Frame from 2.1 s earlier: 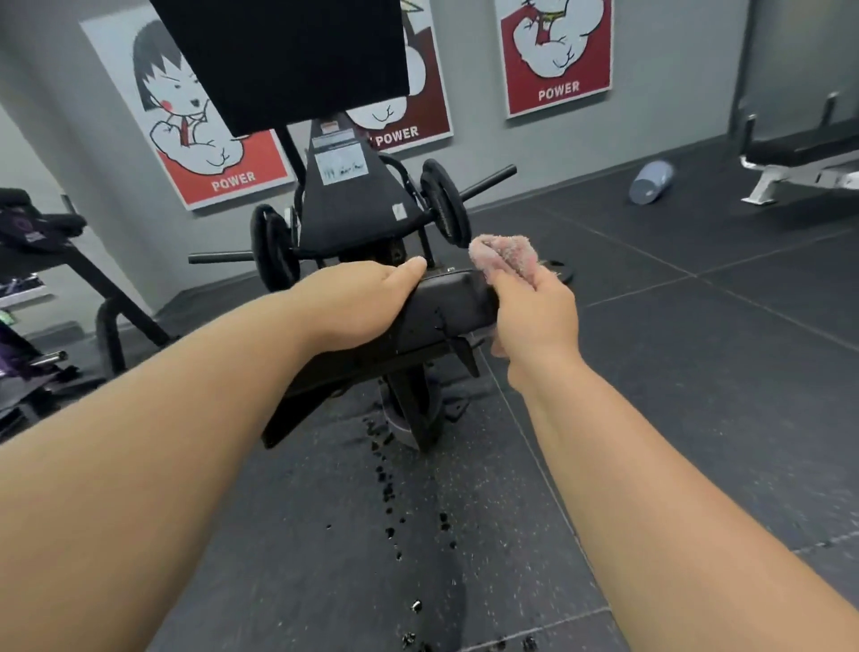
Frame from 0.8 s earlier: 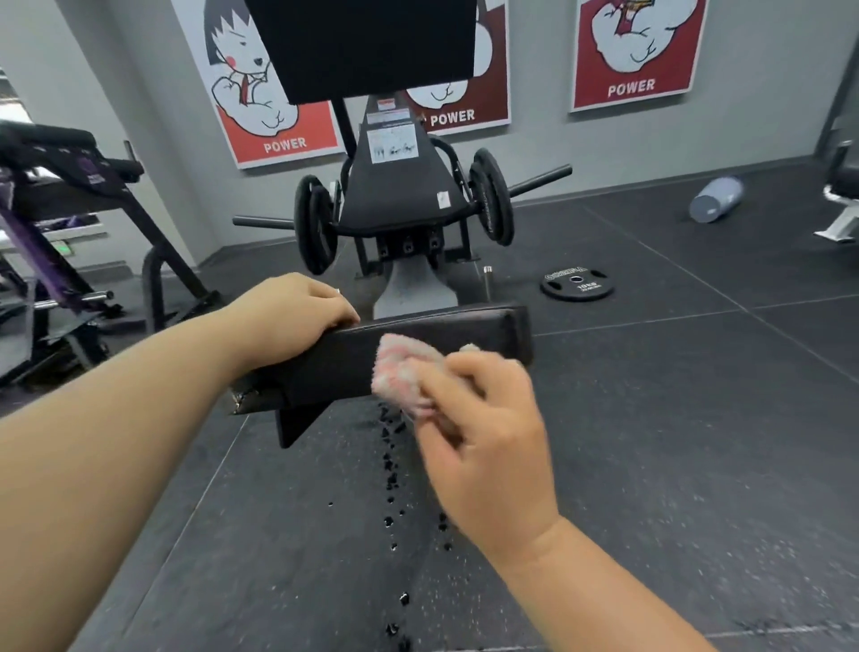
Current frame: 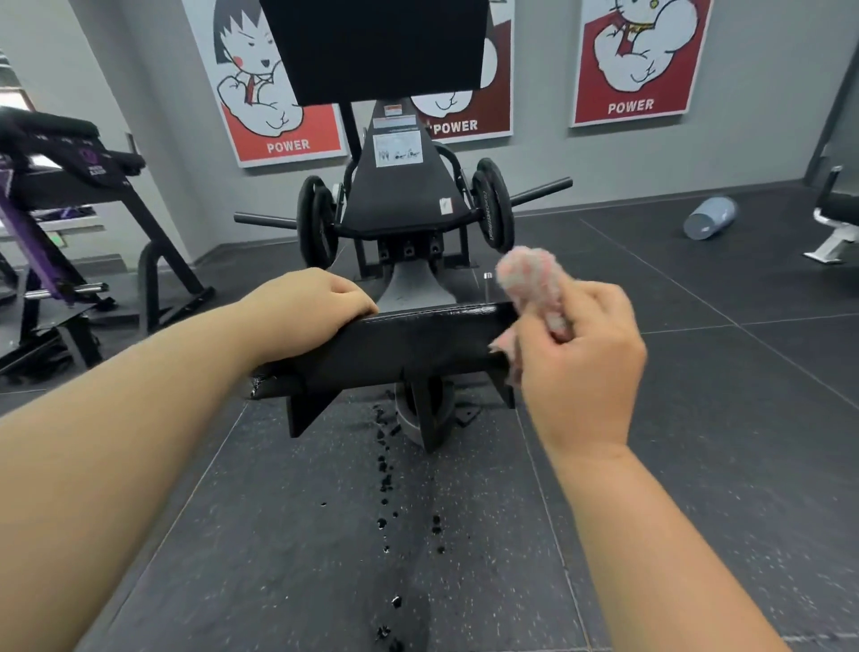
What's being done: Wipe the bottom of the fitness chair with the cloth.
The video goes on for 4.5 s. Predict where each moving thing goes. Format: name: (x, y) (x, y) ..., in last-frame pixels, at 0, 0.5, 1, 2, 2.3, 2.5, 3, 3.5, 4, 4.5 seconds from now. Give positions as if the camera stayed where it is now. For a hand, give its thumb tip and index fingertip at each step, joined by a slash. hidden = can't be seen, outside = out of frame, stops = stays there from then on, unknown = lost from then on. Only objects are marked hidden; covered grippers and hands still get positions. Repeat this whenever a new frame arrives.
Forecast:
pink striped cloth: (532, 289) (550, 287) (552, 294) (534, 379) (548, 375) (529, 384) (503, 426) (464, 409) (463, 312) (425, 368)
left hand: (362, 294)/(387, 324) (404, 287)/(420, 315) (399, 285)/(421, 314) (392, 285)/(412, 313) (395, 284)/(404, 313) (390, 284)/(396, 314) (378, 292)/(411, 306) (466, 437)/(496, 383) (454, 337)/(460, 320) (408, 377)/(421, 375)
right hand: (535, 310)/(519, 293) (547, 299)/(539, 317) (540, 319)/(541, 323) (539, 360)/(536, 360) (545, 364)/(538, 355) (539, 373)/(523, 349) (520, 408)/(507, 382) (518, 412)/(478, 388) (517, 285)/(484, 304) (522, 283)/(486, 302)

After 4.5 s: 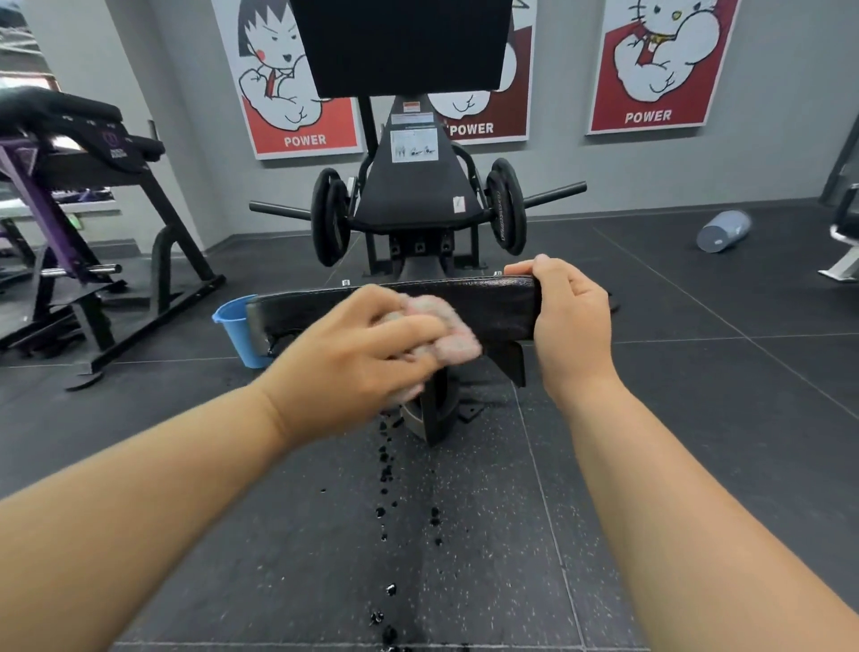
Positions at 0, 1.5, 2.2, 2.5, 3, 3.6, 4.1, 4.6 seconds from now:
pink striped cloth: (440, 335) (376, 322) (262, 330) (225, 308) (242, 319) (240, 312) (220, 312) (234, 318)
left hand: (424, 341)/(435, 342) (376, 332)/(396, 311) (283, 324)/(279, 299) (239, 292)/(248, 283) (256, 297)/(265, 299) (251, 316)/(254, 298) (230, 303)/(236, 287) (250, 324)/(238, 343)
right hand: (539, 259)/(503, 276) (538, 252)/(510, 279) (401, 261)/(419, 271) (331, 276)/(334, 282) (333, 267)/(327, 289) (328, 254)/(339, 290) stops

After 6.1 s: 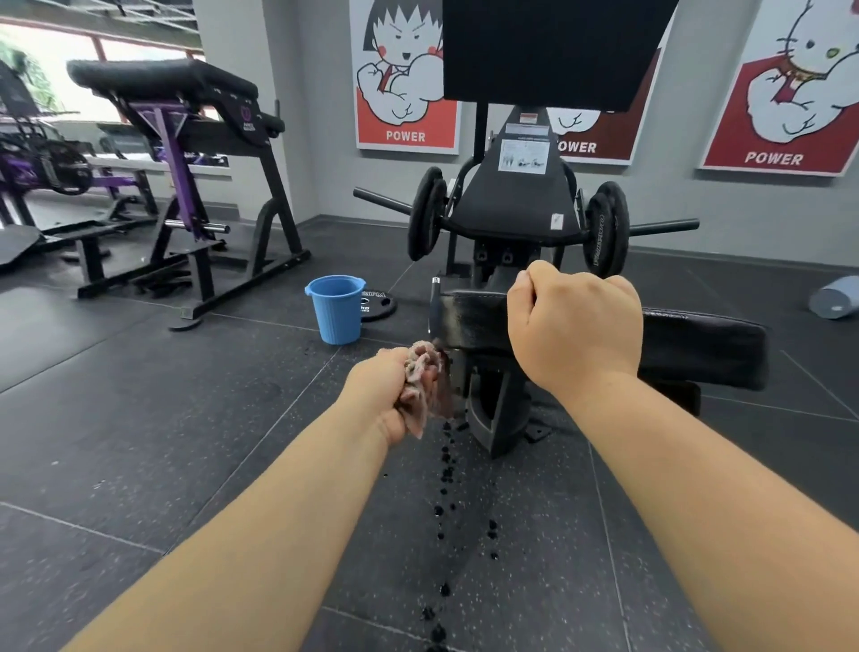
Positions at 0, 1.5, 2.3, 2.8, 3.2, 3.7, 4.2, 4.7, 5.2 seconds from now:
pink striped cloth: (424, 382) (643, 333) (736, 406) (703, 421) (594, 383) (614, 392) (488, 392) (457, 379) (583, 405)
left hand: (420, 359)/(424, 353) (448, 289)/(496, 290) (461, 276)/(491, 291) (461, 278)/(488, 293) (463, 279)/(488, 294) (463, 281)/(490, 289) (466, 281)/(488, 288) (470, 282)/(493, 290) (502, 283)/(530, 290)
right hand: (534, 267)/(543, 311) (631, 364)/(635, 341) (723, 405)/(751, 409) (715, 405)/(737, 402) (588, 384)/(609, 380) (604, 395)/(627, 369) (519, 351)/(529, 357) (463, 369)/(453, 355) (596, 413)/(606, 391)

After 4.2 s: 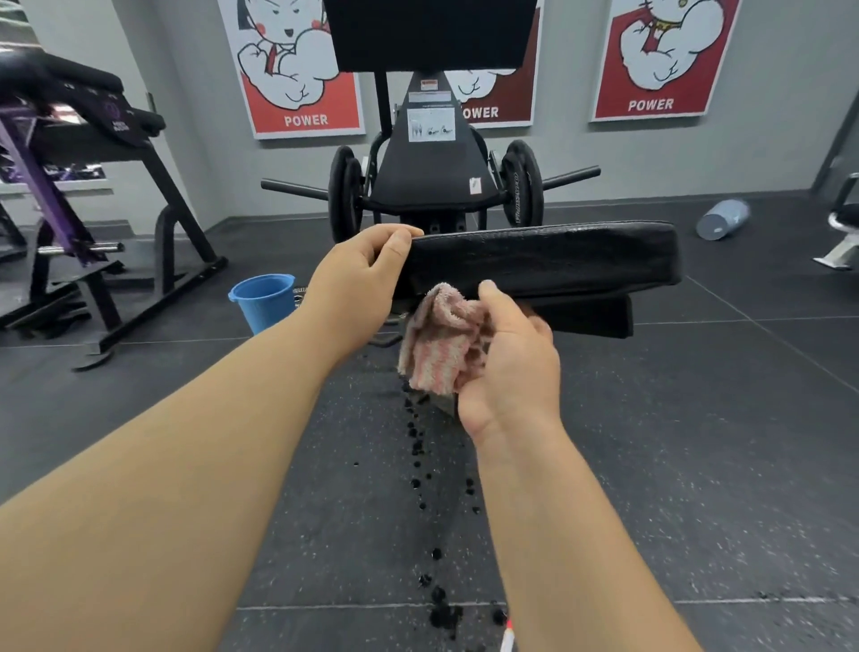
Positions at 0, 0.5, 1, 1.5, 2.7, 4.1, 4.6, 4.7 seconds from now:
pink striped cloth: (443, 339) (410, 334) (534, 329) (656, 313) (566, 311) (455, 273) (465, 406) (436, 388)
left hand: (399, 229)/(423, 234) (403, 228)/(428, 234) (436, 223)/(464, 227) (504, 220)/(539, 220) (410, 224)/(440, 240) (387, 222)/(433, 233) (457, 401)/(479, 389) (410, 382)/(426, 372)
right hand: (465, 288)/(475, 298) (413, 322)/(400, 310) (546, 335)/(552, 310) (673, 317)/(696, 294) (573, 303)/(601, 306) (422, 316)/(410, 287) (434, 414)/(456, 373) (434, 411)/(455, 347)

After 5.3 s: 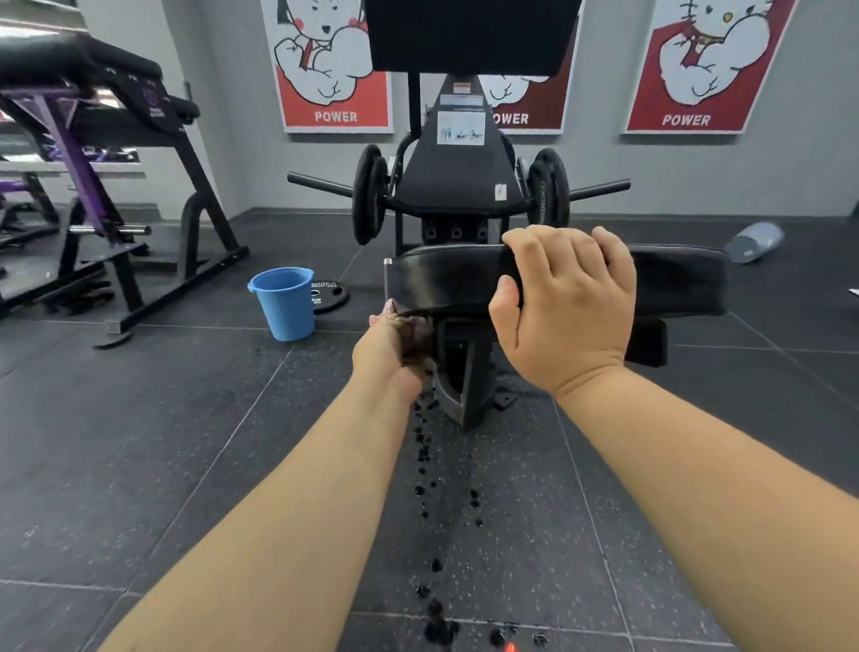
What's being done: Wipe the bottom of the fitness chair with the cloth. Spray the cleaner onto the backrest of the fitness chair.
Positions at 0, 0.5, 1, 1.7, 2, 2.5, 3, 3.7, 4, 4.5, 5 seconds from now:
pink striped cloth: (407, 329) (432, 386) (466, 601) (505, 642) (723, 536) outside outside (751, 61) (740, 148) (693, 187) (628, 240)
green spray bottle: (510, 648) (510, 648) (510, 648) outside outside hidden outside outside outside (815, 270) (747, 342)
left hand: (401, 317)/(401, 293) (424, 415)/(433, 379) (473, 594)/(471, 593) (511, 648)/(504, 640) (753, 546)/(737, 563) outside outside (760, 69)/(748, 57) (742, 148)/(718, 142) (708, 184)/(684, 189) (647, 231)/(613, 214)
right hand: (509, 272)/(516, 237) (516, 349)/(515, 279) outside/(536, 618) (545, 635)/(564, 605) (745, 506)/(746, 488) outside outside (847, 107)/(817, 125) (789, 177)/(788, 165) (758, 297)/(748, 280) (707, 332)/(711, 313)

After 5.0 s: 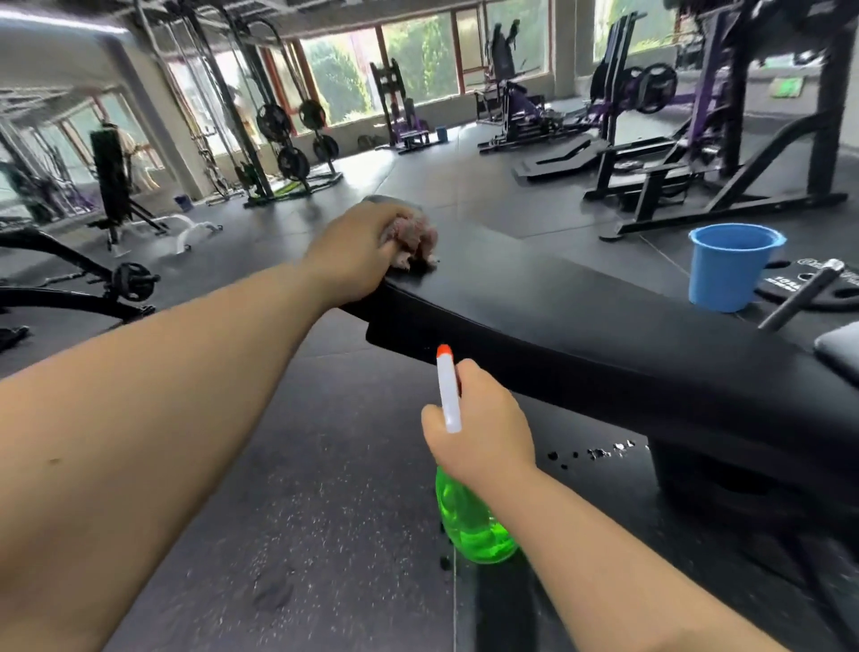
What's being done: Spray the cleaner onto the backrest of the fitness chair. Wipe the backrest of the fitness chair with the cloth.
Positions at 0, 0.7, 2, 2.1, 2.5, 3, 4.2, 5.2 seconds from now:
pink striped cloth: (412, 243) (616, 338) (841, 433) outside (716, 579) (783, 583) outside outside
green spray bottle: (472, 495) (692, 587) outside outside outside outside outside hidden
left hand: (394, 236)/(415, 215) (603, 331)/(611, 325) (813, 419)/(842, 414) (830, 465)/outside (715, 576)/(719, 566) (783, 564)/(789, 572) outside outside
right hand: (435, 401)/(459, 400) (662, 467)/(685, 479) outside outside (747, 628)/(774, 609) outside outside outside

